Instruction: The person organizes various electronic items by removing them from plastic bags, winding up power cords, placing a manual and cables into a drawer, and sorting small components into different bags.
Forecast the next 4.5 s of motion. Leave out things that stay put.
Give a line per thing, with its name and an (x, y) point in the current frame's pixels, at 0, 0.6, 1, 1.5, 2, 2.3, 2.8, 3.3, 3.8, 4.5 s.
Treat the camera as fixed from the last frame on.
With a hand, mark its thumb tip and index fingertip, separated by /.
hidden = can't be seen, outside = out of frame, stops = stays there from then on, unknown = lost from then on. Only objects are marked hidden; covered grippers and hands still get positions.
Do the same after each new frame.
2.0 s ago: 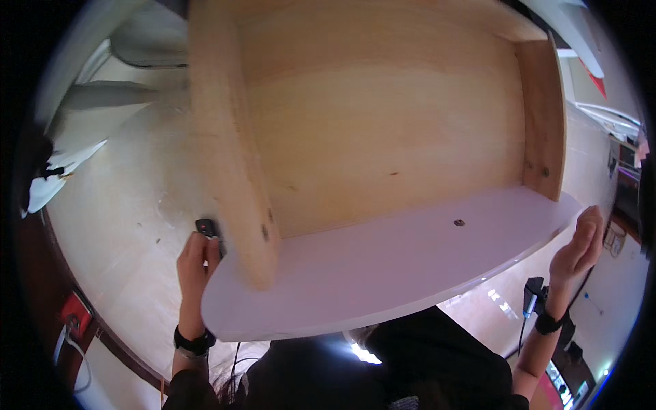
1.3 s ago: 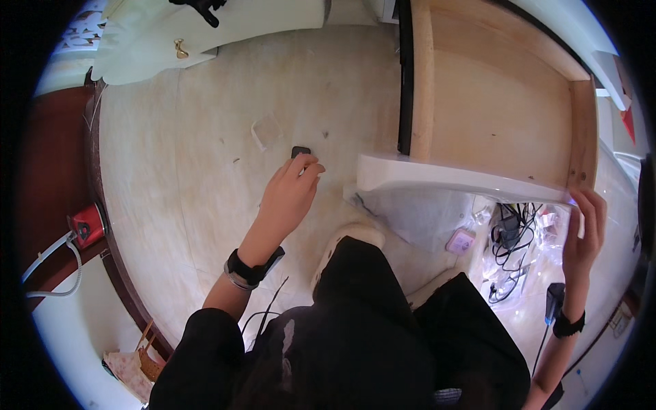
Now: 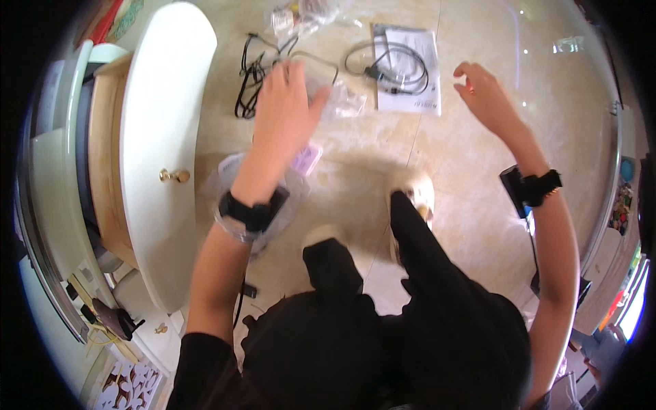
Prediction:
white instruction manual: (407, 70) (406, 73) (456, 24) (430, 49) (383, 125) (387, 132) (383, 135) (385, 129) (388, 129) (403, 171)
small printed paper leaflet: hidden hidden hidden hidden (376, 149) (383, 155) (414, 110) (415, 133) (381, 155) hidden
left hand: (325, 92)/(301, 68) (315, 134)/(316, 117) (329, 119)/(329, 101) (352, 122)/(347, 88) (362, 163)/(354, 155) (370, 166)/(358, 156) (352, 143)/(360, 151) (339, 138)/(360, 152) (370, 159)/(369, 155) (362, 161)/(368, 146)
right hand: (459, 86)/(458, 75) (427, 64)/(436, 65) (476, 37)/(474, 27) (469, 56)/(460, 48) (433, 109)/(429, 99) (397, 145)/(400, 121) (431, 110)/(430, 100) (439, 123)/(429, 112) (390, 144)/(384, 122) (409, 153)/(401, 143)

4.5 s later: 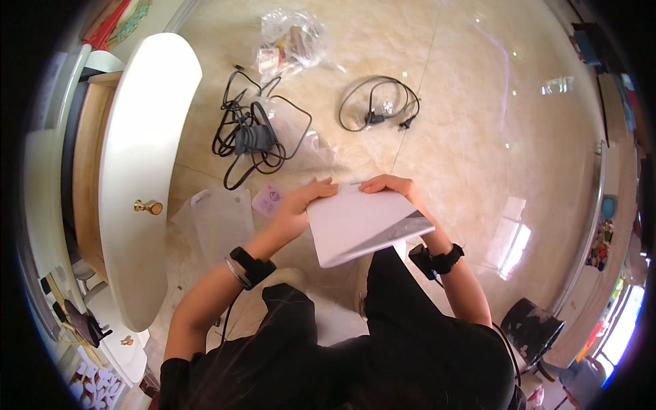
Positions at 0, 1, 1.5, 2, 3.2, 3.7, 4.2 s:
white instruction manual: (367, 220) (66, 178) (123, 131) (132, 123) (101, 120) hidden hidden
small printed paper leaflet: hidden (88, 186) (139, 127) (148, 120) hidden hidden hidden
clear plastic bag of small colorful items: (289, 45) (289, 45) (289, 45) (289, 45) (290, 32) (358, 94) (368, 126)
left hand: (327, 208)/(335, 193) (69, 202)/(79, 181) (120, 139)/(128, 136) (140, 148)/(152, 154) (227, 192)/(227, 185) (330, 124)/(308, 94) (317, 123)/(316, 107)
right hand: (375, 203)/(368, 193) (437, 92)/(434, 119) (429, 125)/(429, 145) (413, 147)/(414, 164) (325, 7)/outside (394, 50)/(380, 44) (438, 99)/(430, 95)

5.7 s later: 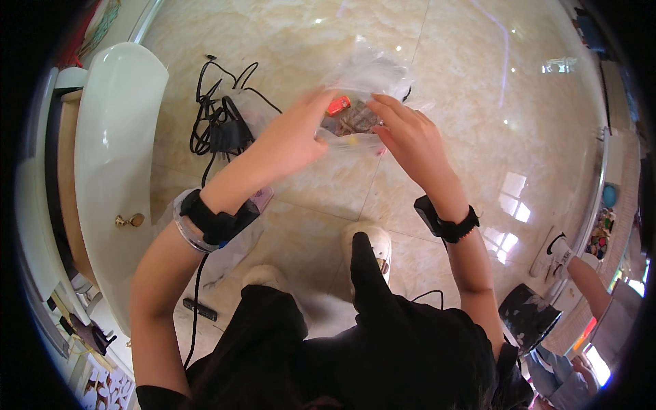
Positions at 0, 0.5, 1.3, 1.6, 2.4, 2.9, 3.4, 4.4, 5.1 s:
clear plastic bag of small colorful items: (359, 108) (369, 102) (372, 118) (363, 136) (362, 142) (367, 137) (357, 165) (361, 169) (375, 152)
left hand: (315, 138)/(335, 88) (324, 155)/(355, 119) (333, 110)/(344, 99) (337, 110)/(350, 95) (345, 133)/(343, 126) (365, 146)/(355, 133) (356, 144)/(354, 134) (352, 170)/(344, 154) (355, 128)/(361, 133)
right hand: (381, 132)/(373, 108) (371, 145)/(363, 136) (408, 121)/(398, 110) (404, 123)/(400, 108) (372, 134)/(380, 121) (382, 131)/(407, 89) (388, 153)/(378, 143) (371, 200)/(361, 178) (401, 165)/(400, 159)

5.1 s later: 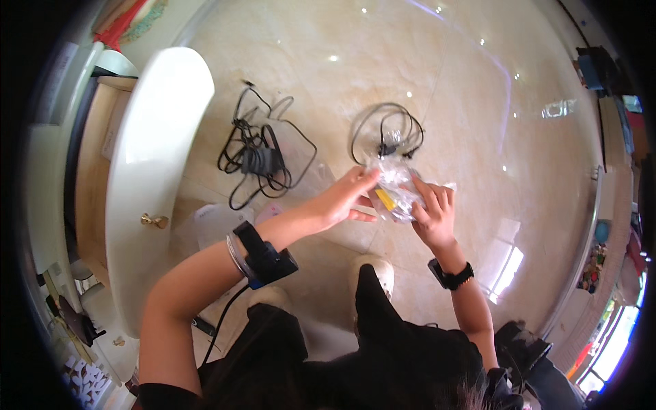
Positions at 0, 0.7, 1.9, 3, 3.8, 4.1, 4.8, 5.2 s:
short black power cord: (387, 133) (387, 133) (387, 133) (381, 162) (329, 166) (295, 158) (308, 224) (324, 188)
clear plastic bag of small colorful items: (396, 193) (345, 170) (449, 61) stops
left hand: (379, 171)/(380, 176) (336, 154)/(333, 149) (291, 201)/(291, 167) (333, 178)/(333, 138) (290, 166)/(298, 177) (311, 171)/(303, 174) (307, 239)/(299, 234) (332, 219)/(330, 193)
right hand: (410, 206)/(411, 201) (356, 203)/(351, 176) (439, 74)/(435, 56) (393, 139)/(393, 133) (333, 180)/(333, 142) (305, 183)/(315, 137) (348, 216)/(369, 214) (356, 161)/(361, 170)

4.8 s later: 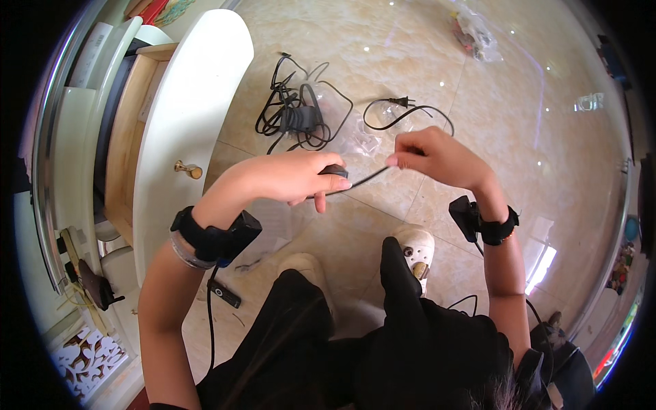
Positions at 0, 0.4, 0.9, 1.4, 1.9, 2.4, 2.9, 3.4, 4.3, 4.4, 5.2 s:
short black power cord: (346, 178) (364, 140) (330, 94) (270, 126) (338, 145) (323, 130) (356, 188) (332, 135) (312, 143) (315, 148) (338, 137)
left hand: (346, 183)/(337, 183) (372, 160)/(370, 141) (307, 64)/(327, 62) (233, 96)/(258, 91) (334, 118)/(354, 155) (295, 89)/(337, 110) (374, 173)/(363, 210) (326, 115)/(348, 136) (289, 102)/(293, 127) (295, 105)/(296, 131) (300, 101)/(329, 122)
right hand: (388, 161)/(409, 163) (394, 103)/(399, 117) (367, 168)/(355, 132) (368, 200)/(369, 194) (374, 138)/(378, 148) (337, 181)/(338, 182) (360, 161)/(379, 150) (380, 149)/(372, 144) (329, 175)/(337, 137) (327, 179)/(331, 138) (337, 145)/(352, 143)

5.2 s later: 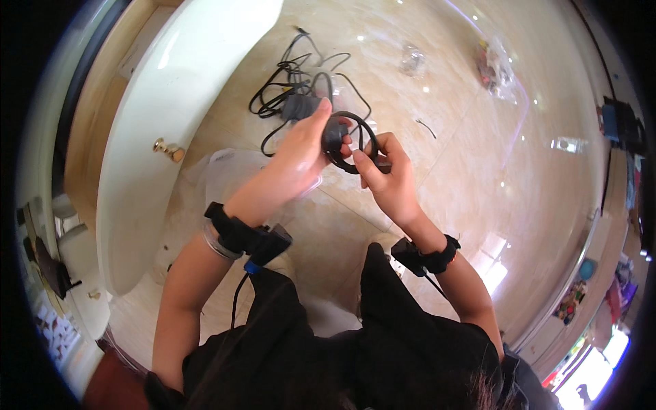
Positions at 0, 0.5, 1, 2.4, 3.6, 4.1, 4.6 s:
short black power cord: (351, 142) (341, 136) (208, 62) (198, 30) (190, 37) (199, 31) (224, 32)
left hand: (322, 92)/(345, 124) (340, 98)/(335, 130) (160, 24)/(193, 55) (197, 53)/(200, 35) (191, 30)/(184, 42) (198, 38)/(198, 20) (229, 40)/(207, 4)
right hand: (353, 153)/(366, 153) (338, 149)/(346, 153) (222, 86)/(248, 85) (206, 25)/(197, 17) (186, 23)/(203, 22) (198, 26)/(229, 19) (200, 6)/(208, 4)

